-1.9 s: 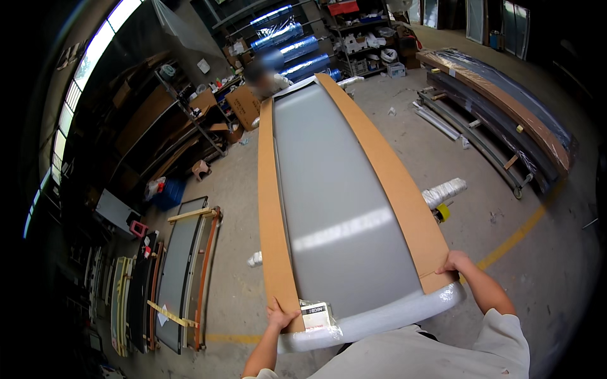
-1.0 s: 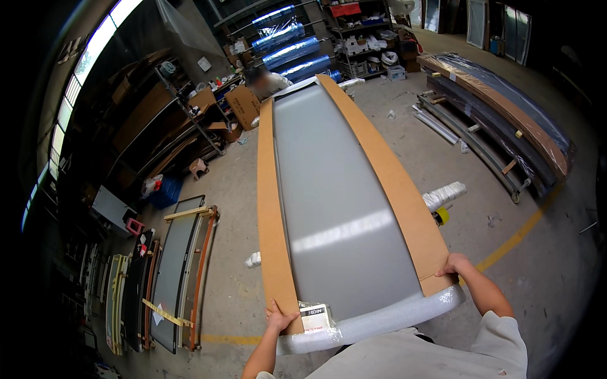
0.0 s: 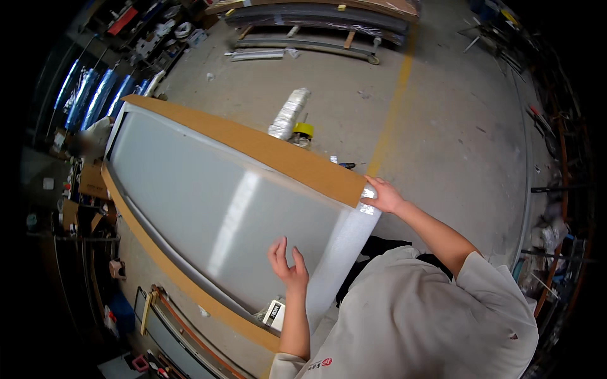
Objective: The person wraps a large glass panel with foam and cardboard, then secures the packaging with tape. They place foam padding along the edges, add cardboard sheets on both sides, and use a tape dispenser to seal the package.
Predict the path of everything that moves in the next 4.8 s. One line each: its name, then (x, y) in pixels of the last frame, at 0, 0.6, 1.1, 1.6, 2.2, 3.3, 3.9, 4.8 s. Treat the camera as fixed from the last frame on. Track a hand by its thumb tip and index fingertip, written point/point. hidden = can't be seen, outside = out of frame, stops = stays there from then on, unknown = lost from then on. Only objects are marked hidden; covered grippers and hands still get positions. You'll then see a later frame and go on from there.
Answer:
black tape dispenser with yellow tape roll: (303, 133) (303, 133) (303, 133) (308, 121) (351, 73) (415, 166) (406, 184) (424, 217)
left hand: (293, 250)/(284, 239) (329, 197)/(322, 194) (338, 202)/(332, 201) (353, 190)/(345, 171) (342, 148)/(345, 153) (322, 171)/(320, 168) (344, 191)/(340, 167) (351, 201)/(343, 176)
right hand: (363, 202)/(366, 176) (345, 139)/(344, 142) (308, 138)/(305, 139) (305, 125)/(304, 125) (371, 92)/(358, 93) (415, 207)/(406, 189) (401, 222)/(393, 204) (423, 242)/(419, 223)

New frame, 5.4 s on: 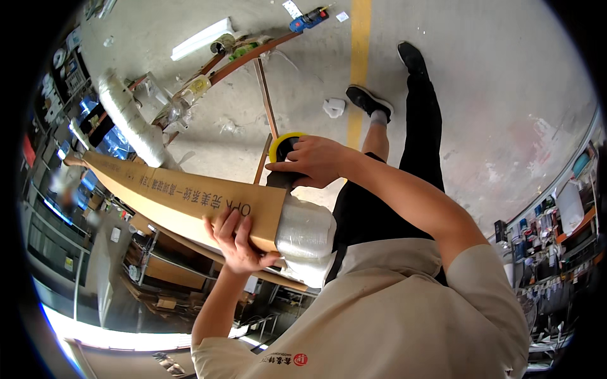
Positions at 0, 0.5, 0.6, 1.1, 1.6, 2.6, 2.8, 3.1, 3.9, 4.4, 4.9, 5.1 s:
black tape dispenser with yellow tape roll: (286, 157) (293, 168) (288, 166) (402, 125) (328, 306) (356, 309) (357, 301) (342, 291) (345, 285) (359, 270) hidden hidden
left hand: (281, 255)/(249, 214) (300, 207)/(286, 206) (291, 201)/(275, 204) (285, 160)/(281, 134) (291, 300)/(261, 287) (339, 302)/(341, 298) (305, 300)/(307, 296) (285, 280)/(284, 278) (291, 265)/(283, 262) (297, 262)/(300, 247) (296, 267)/(301, 251) (302, 264)/(310, 248)
right hand: (298, 187)/(269, 170) (280, 199)/(270, 174) (274, 188)/(273, 168) (403, 134)/(407, 114) (352, 316)/(312, 296) (361, 312)/(348, 307) (360, 304)/(349, 298) (344, 294)/(337, 286) (347, 290)/(344, 281) (364, 273)/(357, 267) (342, 212)/(340, 202) (335, 208)/(334, 197)

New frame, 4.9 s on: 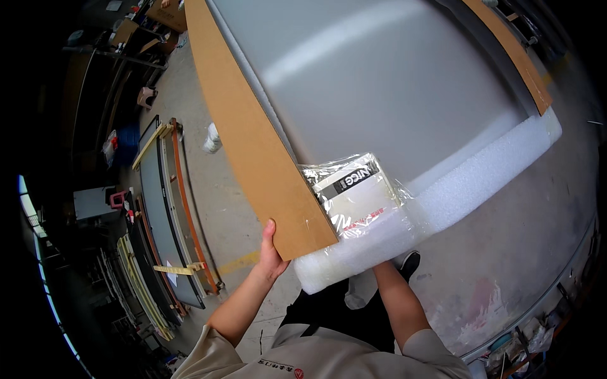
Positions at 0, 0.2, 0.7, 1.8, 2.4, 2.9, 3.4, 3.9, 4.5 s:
black tape dispenser with yellow tape roll: hidden hidden hidden (452, 289) (477, 189) (366, 169) (589, 108) (498, 44) (460, 45)
left hand: (268, 222)/(290, 214) (272, 232)/(299, 226) (289, 226)/(323, 218) (294, 203)/(318, 198) (299, 282)/(315, 284) (311, 300)/(318, 301) (310, 278)/(312, 281) (378, 245)/(377, 251) (409, 225)/(408, 234)
right hand: (351, 231)/(359, 220) (352, 218)/(360, 209) (376, 238)/(383, 231) (457, 282)/(465, 279) (509, 153)/(481, 159) (412, 136)/(380, 139) unknown

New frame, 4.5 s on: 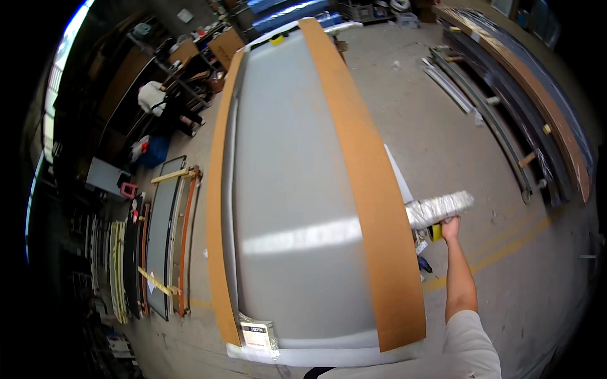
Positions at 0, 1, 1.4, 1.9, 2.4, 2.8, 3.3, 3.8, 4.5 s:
left hand: (306, 350)/(307, 352) outside outside (206, 339)/(210, 340) (189, 289)/(191, 291) (167, 208)/(169, 208) (194, 196)/(196, 199) (209, 129)/(211, 130) (212, 126)/(213, 128)
right hand: (444, 220)/(454, 212) (242, 290)/(239, 279) (202, 293)/(199, 289) (149, 263)/(148, 260) (167, 213)/(170, 208) (196, 166)/(201, 163) (206, 110)/(210, 107) (226, 77)/(230, 76) (237, 63)/(240, 64)

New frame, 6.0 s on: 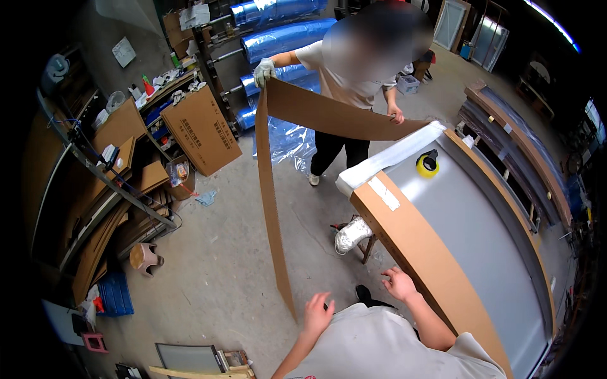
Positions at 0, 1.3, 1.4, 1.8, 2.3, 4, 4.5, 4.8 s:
left hand: (330, 301)/(326, 293) (338, 354)/(334, 351) (337, 354)/(333, 352) (348, 342)/(345, 338) (356, 347)/(351, 343) (350, 347)/(346, 345) stops
right hand: (384, 281)/(384, 275) (442, 306)/(444, 303) (445, 307)/(448, 305) stops

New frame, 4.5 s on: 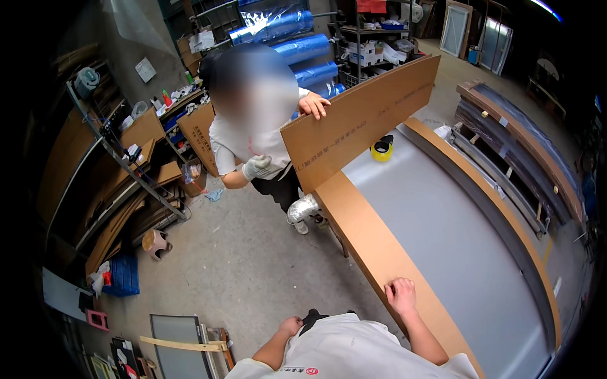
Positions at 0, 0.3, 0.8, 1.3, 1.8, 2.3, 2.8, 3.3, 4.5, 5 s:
flat brown cardboard sheet: (362, 117) (362, 117) (362, 117) (362, 117) (362, 117) (362, 117) (362, 117) (362, 117) (368, 142) (458, 144)
left hand: (303, 323)/(301, 322) (303, 321)/(302, 320) (304, 321)/(302, 320) (300, 318)/(299, 317) (304, 312)/(301, 308) (306, 317)/(304, 316) (308, 319)/(307, 318) (307, 319)/(306, 317) (293, 269)/(296, 268) (308, 258)/(312, 257)
right hand: (388, 287)/(392, 288) (387, 286)/(392, 287) (388, 286)/(392, 287) (385, 284)/(389, 286) (385, 287)/(389, 287) (388, 287)/(392, 287) (389, 285)/(394, 287) (390, 286)/(394, 287) (346, 162)/(354, 166) (440, 234)/(447, 227)

